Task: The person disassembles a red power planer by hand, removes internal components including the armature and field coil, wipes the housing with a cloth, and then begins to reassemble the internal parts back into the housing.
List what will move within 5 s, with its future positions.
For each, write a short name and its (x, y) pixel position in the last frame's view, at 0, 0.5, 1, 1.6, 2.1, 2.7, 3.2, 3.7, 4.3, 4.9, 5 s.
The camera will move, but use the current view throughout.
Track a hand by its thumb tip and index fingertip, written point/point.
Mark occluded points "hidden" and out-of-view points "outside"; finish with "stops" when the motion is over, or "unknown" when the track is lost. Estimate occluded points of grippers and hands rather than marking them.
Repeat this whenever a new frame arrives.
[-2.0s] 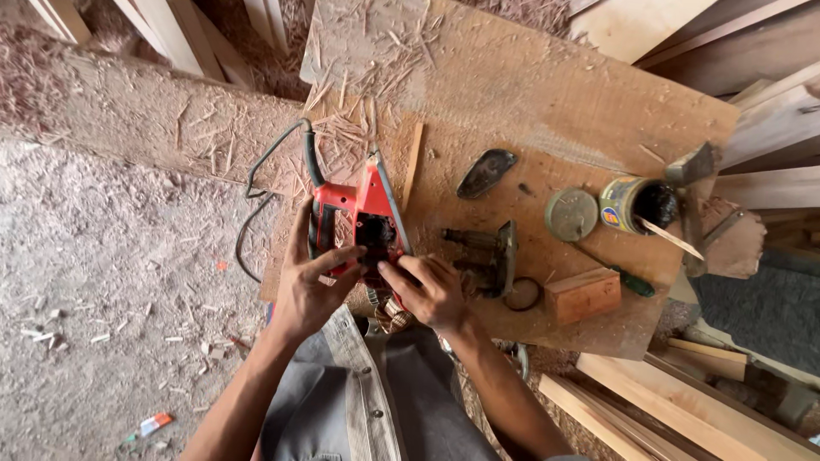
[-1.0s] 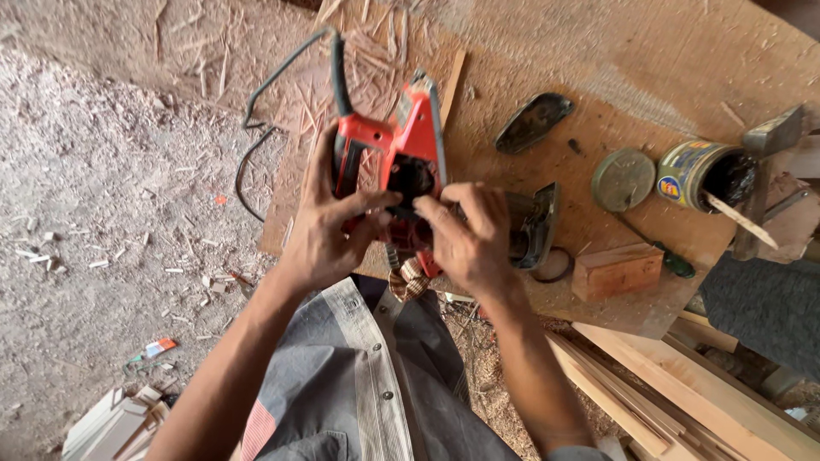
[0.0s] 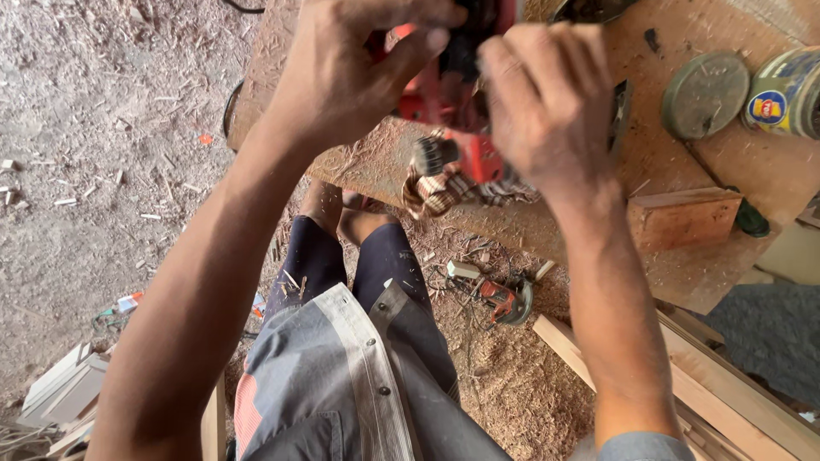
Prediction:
red power planer housing: (442, 58) (452, 80) (449, 74) (456, 58) (455, 42) (426, 53) (439, 63) (443, 74) (441, 65) stops
small black plastic part: (461, 54) (471, 45) (468, 49) (467, 49) (472, 65) (437, 104) (502, 165) (455, 136) (473, 142) (445, 140) (469, 144)
left hand: (432, 37)/(443, 20) (439, 14)/(438, 23) (436, 31)/(454, 5) (442, 32)/(455, 4) (466, 68)/(451, 12) (422, 120)/(411, 89) (434, 143)/(429, 51) (423, 128)/(422, 45) (417, 117)/(422, 79) (422, 130)/(419, 80) (425, 132)/(423, 85)
right hand: (497, 59)/(492, 46) (518, 45)/(500, 30) (506, 50)/(498, 49) (503, 54)/(491, 45) (484, 73)/(483, 57) (448, 116)/(456, 98) (474, 156)/(493, 139) (450, 156)/(456, 131) (466, 152)/(482, 136) (441, 150)/(456, 123) (459, 140)/(471, 122)

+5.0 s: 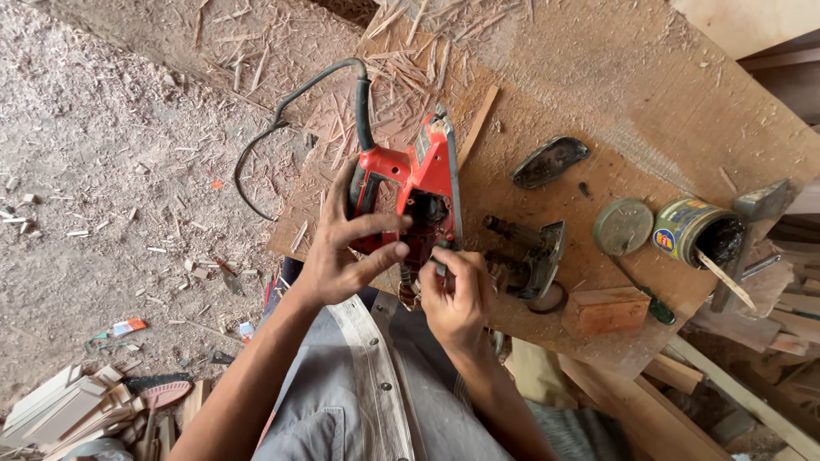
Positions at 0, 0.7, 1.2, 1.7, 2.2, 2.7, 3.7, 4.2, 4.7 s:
red power planer housing: (413, 205) (407, 204) (408, 204) (406, 202) (403, 204) (403, 206) (404, 198) (408, 189) (400, 192)
small black plastic part: (438, 261) (406, 246) (405, 240) (408, 234) (404, 232) (403, 237) (412, 228) (408, 216) (401, 222)
left hand: (404, 255)/(403, 221) (392, 243)/(402, 226) (396, 253)/(400, 227) (398, 246)/(398, 222) (395, 246)/(392, 224) (391, 246)/(391, 224) (389, 249)/(395, 215) (368, 223)/(395, 203) (356, 215)/(393, 200)
right hand: (431, 255)/(439, 247) (407, 258)/(417, 236) (408, 246)/(415, 230) (415, 250)/(419, 231) (415, 249)/(416, 233) (406, 249)/(411, 232) (430, 251)/(433, 227) (422, 260)/(424, 227) (393, 237)/(407, 225)

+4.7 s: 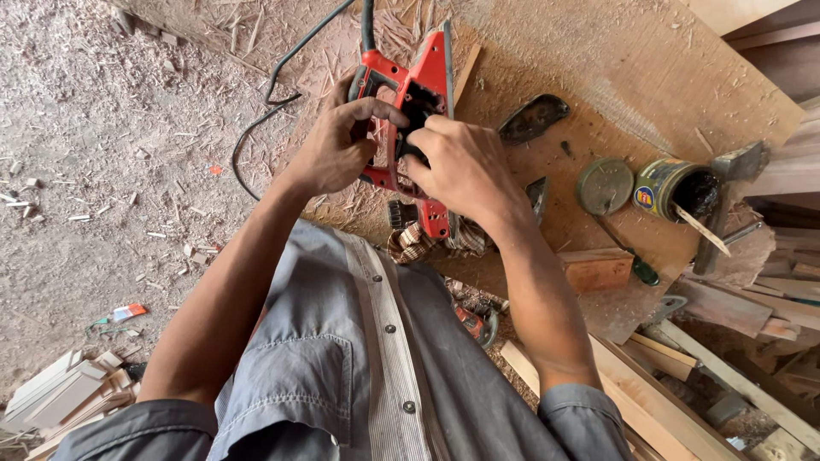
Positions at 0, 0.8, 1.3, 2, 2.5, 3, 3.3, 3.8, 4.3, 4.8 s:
red power planer housing: (407, 115) (405, 117) (409, 120) (408, 117) (406, 110) (400, 97) (400, 105) (396, 118) (397, 127) (401, 122)
left hand: (363, 141)/(402, 122) (362, 146)/(398, 124) (392, 165)/(398, 132) (397, 161)/(395, 129) (398, 157)/(394, 129) (398, 151)/(393, 123) (404, 150)/(373, 65) (395, 160)/(327, 56) (397, 161)/(335, 70) (403, 160)/(336, 61)
right hand: (402, 159)/(415, 148) (405, 162)/(409, 145) (415, 164)/(411, 145) (431, 174)/(426, 143) (421, 184)/(417, 149) (424, 173)/(418, 138) (420, 177)/(418, 144) (421, 154)/(446, 123) (417, 160)/(442, 142) (419, 163)/(442, 144)

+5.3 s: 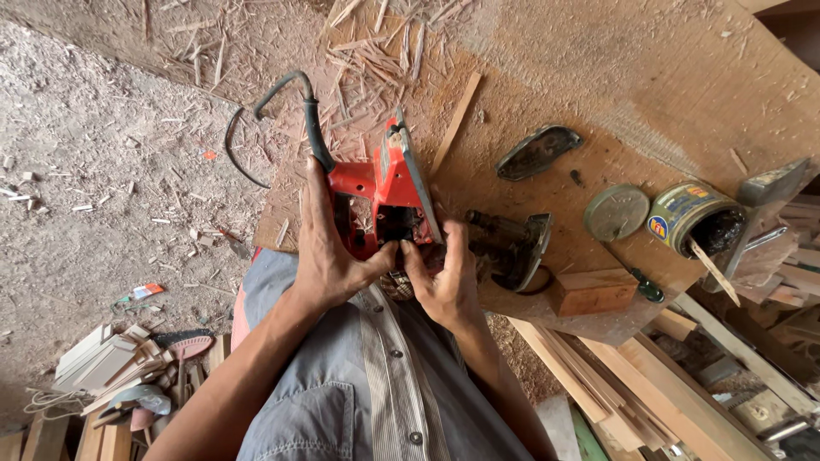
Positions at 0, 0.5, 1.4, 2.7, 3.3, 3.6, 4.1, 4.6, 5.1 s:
red power planer housing: (384, 209) (396, 211) (385, 205) (387, 216) (390, 205) (399, 194) (394, 167) (401, 151) (411, 159)
left hand: (390, 246)/(304, 161) (387, 247)/(318, 159) (353, 216)/(300, 142) (351, 220)/(306, 142) (382, 251)/(315, 158) (385, 253)/(333, 146) (361, 134)/(354, 57) (380, 111)/(391, 54) (379, 117)/(377, 30)
right hand: (409, 246)/(435, 222) (427, 249)/(430, 230) (400, 246)/(403, 229) (478, 239)/(478, 227) (403, 245)/(400, 227) (417, 230)/(426, 229) (402, 196)/(413, 190) (413, 160)/(423, 155) (442, 187)/(445, 175)

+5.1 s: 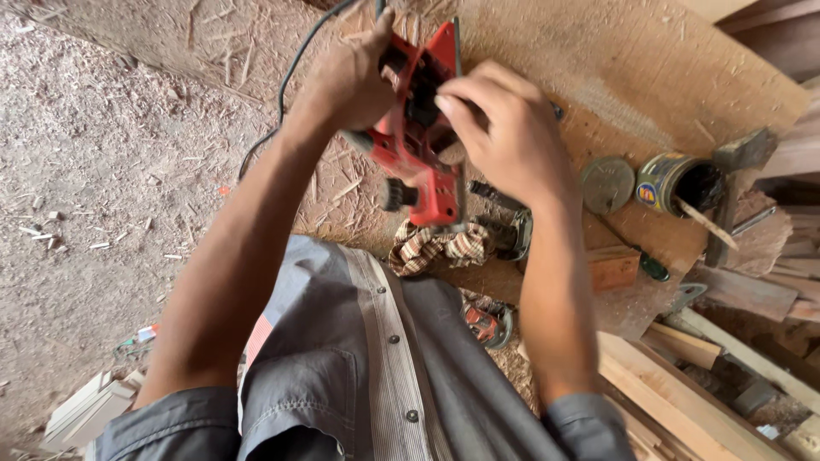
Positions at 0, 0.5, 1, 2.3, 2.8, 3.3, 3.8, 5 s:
red power planer housing: (416, 122) (418, 153) (358, 177) (188, 195) (265, 191) (284, 195) (307, 192) (311, 152)
left hand: (387, 79)/(385, 2) (392, 97)/(393, 49) (365, 130)/(386, 77) (268, 221)/(314, 218) (109, 154)/(71, 91) (131, 172)/(88, 136) (190, 169)/(155, 149) (248, 97)/(219, 94)
right hand: (446, 102)/(448, 94) (496, 178)/(494, 170) (498, 215)/(499, 204) (285, 315)/(299, 247) (310, 284)/(316, 259) (340, 248)/(313, 229) (338, 248)/(328, 234) (366, 194)/(386, 182)

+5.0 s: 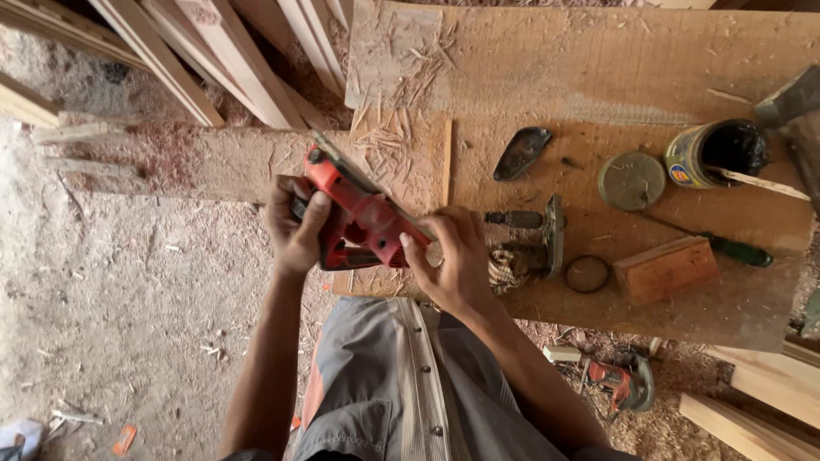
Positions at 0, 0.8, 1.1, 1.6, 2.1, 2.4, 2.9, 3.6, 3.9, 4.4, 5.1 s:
red power planer housing: (365, 218) (382, 182) (405, 227) (416, 234) (416, 226) (414, 236) (418, 235) (411, 240) (408, 237) (414, 238) (418, 234)
left hand: (320, 193)/(304, 197) (342, 181)/(347, 162) (344, 218)/(348, 212) (374, 240)/(374, 231) (401, 236)/(395, 221) (401, 231)/(395, 238) (411, 234)/(402, 224) (396, 237)/(389, 252) (395, 236)/(397, 235) (399, 238)/(403, 236) (404, 225)/(399, 225)
right hand: (409, 237)/(424, 225) (403, 234)/(420, 192) (450, 232)/(458, 235) (448, 220)/(449, 225) (445, 218)/(443, 190) (425, 229)/(418, 208) (419, 207)/(421, 208) (414, 228)/(418, 220) (422, 221)/(424, 222) (420, 234)/(419, 220) (422, 225)/(439, 219)

